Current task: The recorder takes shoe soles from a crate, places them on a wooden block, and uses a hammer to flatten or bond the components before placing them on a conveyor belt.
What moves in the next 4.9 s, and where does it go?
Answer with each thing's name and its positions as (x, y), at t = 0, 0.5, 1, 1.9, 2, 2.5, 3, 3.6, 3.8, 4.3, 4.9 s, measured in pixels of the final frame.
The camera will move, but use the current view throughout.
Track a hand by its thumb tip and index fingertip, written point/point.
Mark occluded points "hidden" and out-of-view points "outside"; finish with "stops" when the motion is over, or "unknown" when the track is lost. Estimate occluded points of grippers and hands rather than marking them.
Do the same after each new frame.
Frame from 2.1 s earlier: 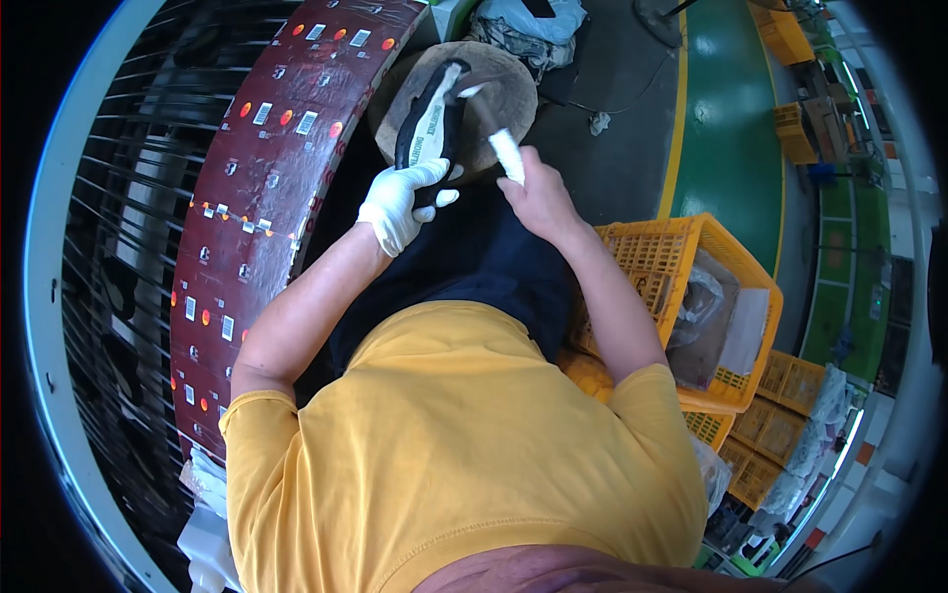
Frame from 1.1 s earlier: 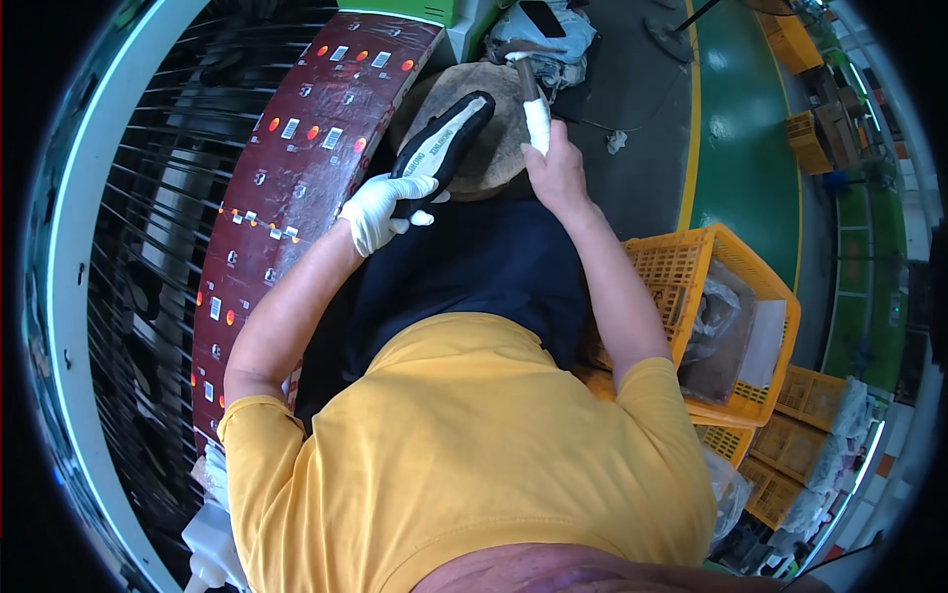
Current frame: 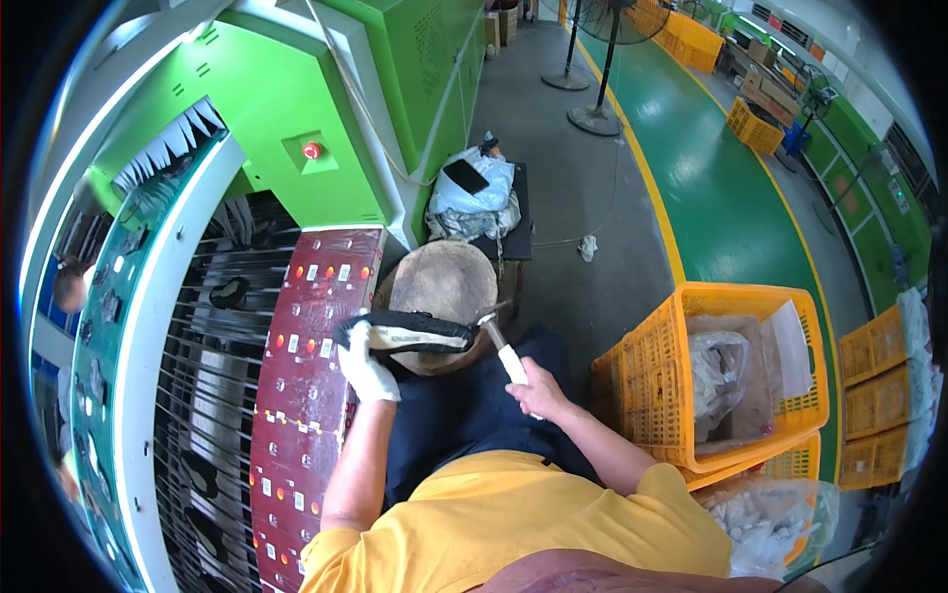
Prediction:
hammer with white-taped handle: (505, 351) (521, 361) (488, 246) (455, 290) (462, 238) (465, 294) (479, 329) (464, 304) (488, 255) (469, 287) (513, 308)
black shoe with white insole: (406, 334) (431, 402) (429, 385) (434, 385) (432, 384) (435, 388) (436, 387) (430, 387) (428, 386) (430, 388) (433, 396)
left hand: (360, 327)/(359, 317) (425, 352)/(435, 357) (434, 360)/(444, 367) (440, 361)/(452, 370) (438, 361)/(450, 369) (442, 365)/(454, 373) (444, 362)/(453, 369) (439, 363)/(450, 370) (441, 362)/(451, 371) (441, 365)/(451, 372) (448, 368)/(455, 370)
right hand: (508, 387)/(513, 374) (521, 396)/(527, 386) (482, 291)/(491, 282) (473, 328)/(480, 308) (463, 281)/(469, 265) (478, 326)/(486, 309) (487, 361)/(498, 346) (477, 337)/(482, 323) (477, 297)/(484, 287) (476, 325)/(485, 307) (513, 339)/(523, 331)

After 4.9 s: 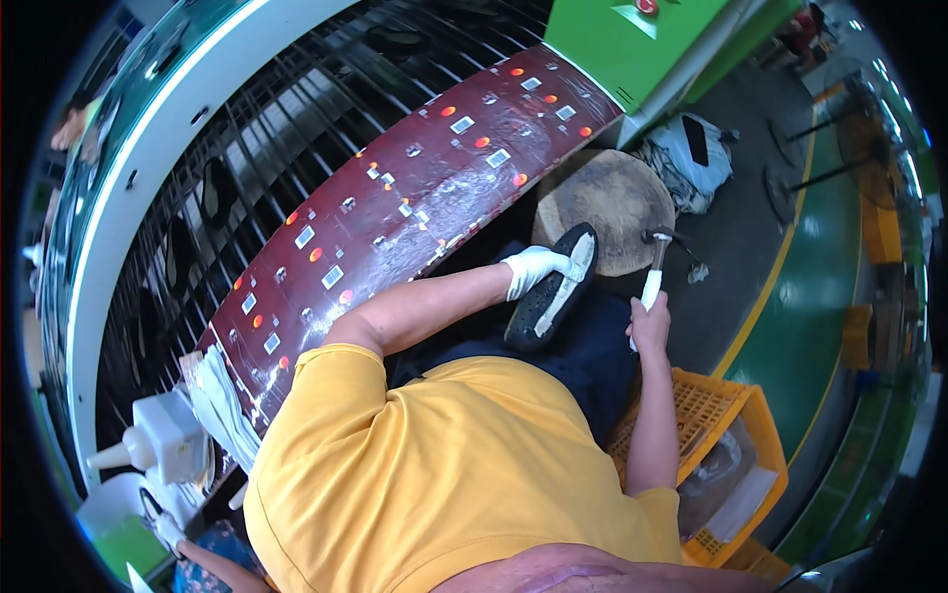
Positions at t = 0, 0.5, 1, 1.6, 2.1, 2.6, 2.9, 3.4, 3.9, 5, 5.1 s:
hammer with white-taped handle: (655, 276) (652, 271) (656, 274) (652, 277) (643, 285) (628, 285) (623, 277) (619, 280) (636, 291) (726, 210) (730, 206)
black shoe with white insole: (554, 286) (384, 151) (309, 190) (266, 140) stops
black shoe with white insole: hidden hidden hidden hidden (394, 40) (383, 54) (424, 78) (582, 196) (640, 189) stops
left hand: (581, 274)/(577, 278) (377, 145)/(373, 130) (258, 222)/(282, 205) (271, 140)/(274, 142) (386, 70)/(399, 77) (395, 54)/(397, 51) (413, 89)/(424, 87) (545, 192)/(546, 167) (648, 162)/(646, 145) (668, 181)/(668, 161) (668, 180)/(668, 161)
right hand: (633, 298)/(644, 300) (632, 295)/(645, 294) (636, 298)/(647, 293) (631, 301)/(644, 298) (619, 304)/(631, 305) (606, 306)/(622, 307) (602, 299)/(619, 301) (592, 298)/(599, 300) (608, 311)/(617, 309) (720, 246)/(739, 231) (721, 247)/(740, 228)

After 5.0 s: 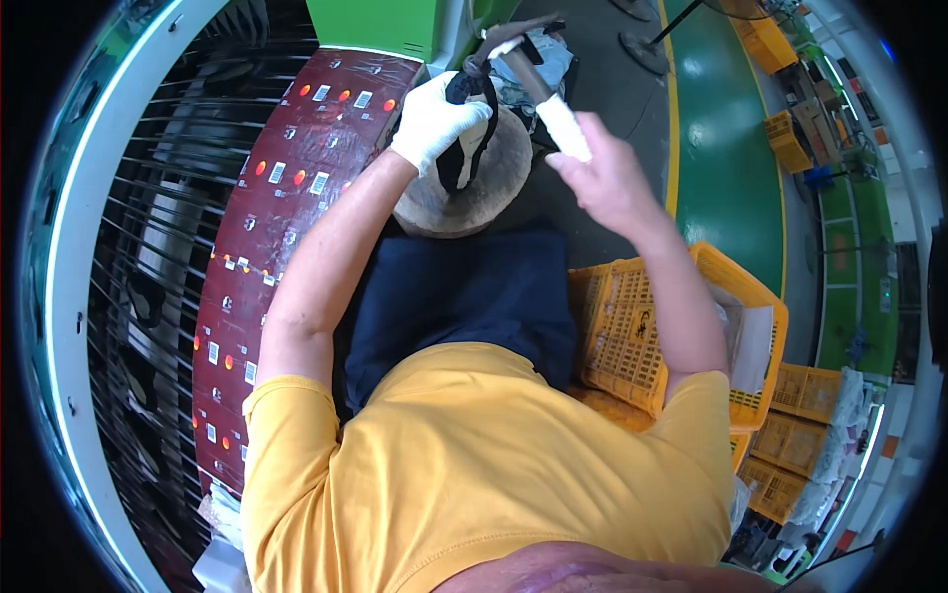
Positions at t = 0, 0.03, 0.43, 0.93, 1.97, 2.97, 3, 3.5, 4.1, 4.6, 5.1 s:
hammer with white-taped handle: (550, 105) (551, 99) (579, 90) (593, 87) (645, 119) (496, 187) (503, 166) (498, 213) (507, 214) (543, 191) (508, 207)
black shoe with white insole: (467, 133) (464, 133) (475, 131) (466, 121) (448, 270) (451, 274) (451, 273) (448, 273) (447, 273) (431, 174) (437, 187)
left hand: (485, 108)/(479, 88) (484, 107)/(478, 88) (498, 106)/(489, 88) (487, 106)/(477, 76) (450, 248)/(461, 253) (454, 248)/(462, 252) (453, 249)/(462, 252) (450, 247)/(465, 255) (446, 250)/(455, 250) (411, 168)/(409, 149) (400, 209)/(406, 180)
right hand: (561, 146)/(577, 118) (561, 146)/(577, 114) (557, 148)/(578, 106) (568, 141)/(580, 124) (599, 127)/(616, 117) (502, 233)/(507, 213) (506, 218)/(514, 198) (509, 227)/(524, 208) (511, 244)/(523, 226) (527, 231)/(535, 222) (508, 243)/(522, 227)

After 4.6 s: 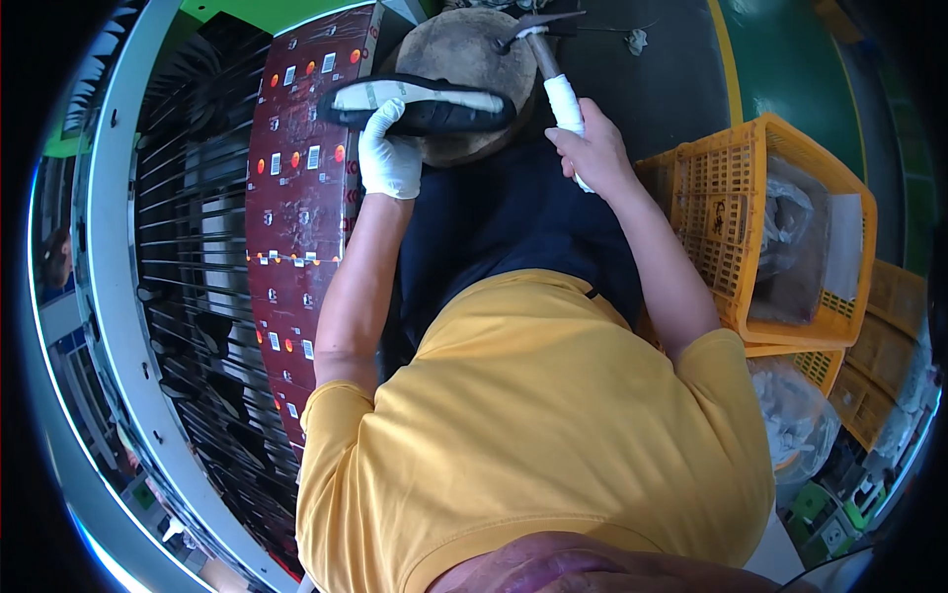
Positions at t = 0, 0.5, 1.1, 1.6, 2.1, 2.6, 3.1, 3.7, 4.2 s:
hammer with white-taped handle: (557, 85) (522, 112) (525, 90) (495, 28) (473, 64) (521, 33) (510, 48) (513, 86) (510, 78)
black shoe with white insole: (418, 105) (421, 119) (452, 140) (432, 137) (432, 135) (425, 132) stops
left hand: (397, 107)/(393, 88) (393, 153)/(395, 121) (455, 182)/(475, 159) (444, 174)/(462, 155) (445, 171)/(457, 154) (435, 172)/(450, 151) stops
right hand: (550, 133)/(560, 120) (534, 151)/(546, 129) (535, 134)/(545, 112) (516, 73)/(522, 48) (494, 78)/(504, 53) (508, 87)/(528, 66) (508, 106)/(525, 81) (506, 131)/(522, 109) (509, 138)/(527, 117)

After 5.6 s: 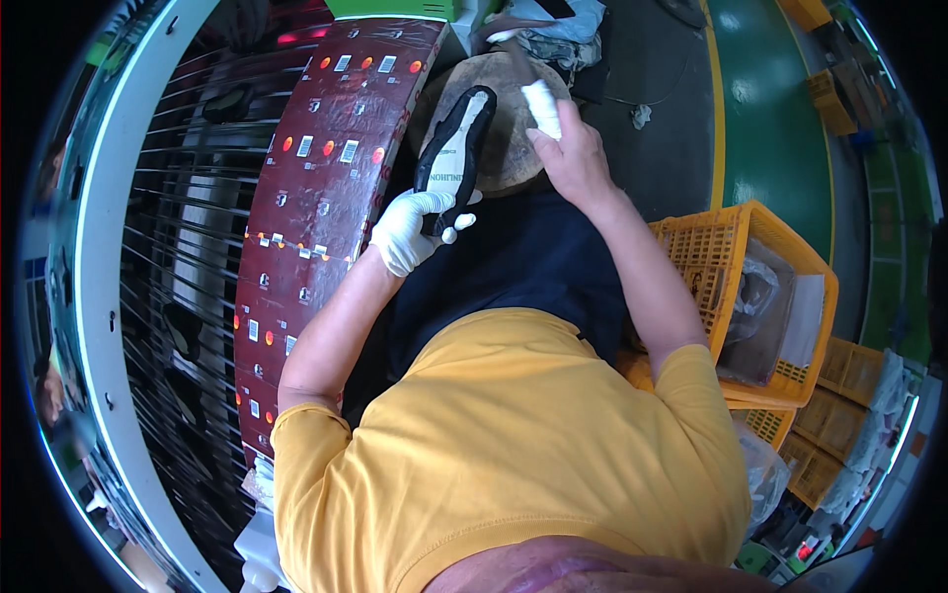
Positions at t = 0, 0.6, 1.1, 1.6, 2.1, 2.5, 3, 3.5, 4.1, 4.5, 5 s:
hammer with white-taped handle: (535, 89) (567, 87) (557, 120) (561, 119) (552, 105) (548, 108) (540, 114) (531, 108) (547, 158) (556, 158) (633, 33)
black shoe with white insole: (453, 157) (460, 151) (401, 175) (176, 269) (185, 278) (181, 299) stops
black shoe with white insole: hidden hidden hidden hidden hidden (221, 102) (229, 116) (262, 131) (435, 142) (474, 107) (493, 98)
left hand: (450, 198)/(465, 183) (464, 198)/(472, 185) (401, 197)/(428, 188) (184, 268)/(190, 254) (193, 276)/(183, 291) (222, 158)/(239, 151) (233, 110)/(237, 109) (252, 162)/(271, 151) (388, 159)/(383, 131) (465, 74)/(462, 47) (504, 66)/(505, 40)
right hand: (530, 137)/(547, 119) (546, 133)/(562, 122) (552, 153)/(563, 149) (557, 151)/(566, 146) (541, 130)/(551, 128) (538, 135)/(547, 130) (522, 138)/(533, 130) (517, 135)/(528, 130) (534, 187)/(537, 179) (541, 191)/(549, 182) (609, 95)/(617, 73)

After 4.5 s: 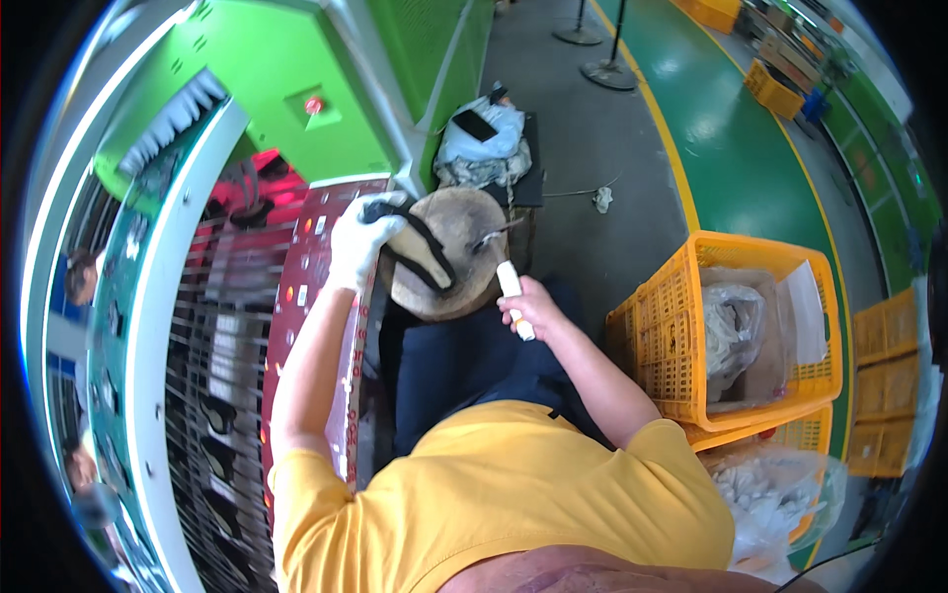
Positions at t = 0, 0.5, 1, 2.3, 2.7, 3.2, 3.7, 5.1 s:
hammer with white-taped handle: (505, 268) (492, 150) (472, 187) (455, 192) (455, 174) (510, 283) (516, 219) (472, 285)
black shoe with white insole: (410, 246) (424, 235) (416, 236) (420, 225) (417, 217) (440, 327) (450, 344) (452, 347)
left hand: (399, 222)/(395, 200) (427, 208)/(425, 185) (417, 209)/(414, 193) (429, 202)/(423, 184) (430, 221)/(415, 192) (444, 304)/(452, 303) (453, 321)/(468, 324) (456, 320)/(468, 326)
right hand: (499, 300)/(506, 290) (488, 209)/(495, 186) (482, 233)/(488, 217) (471, 225)/(468, 186) (462, 221)/(470, 186) (510, 312)/(520, 294) (502, 257)/(511, 241) (485, 303)/(493, 282)

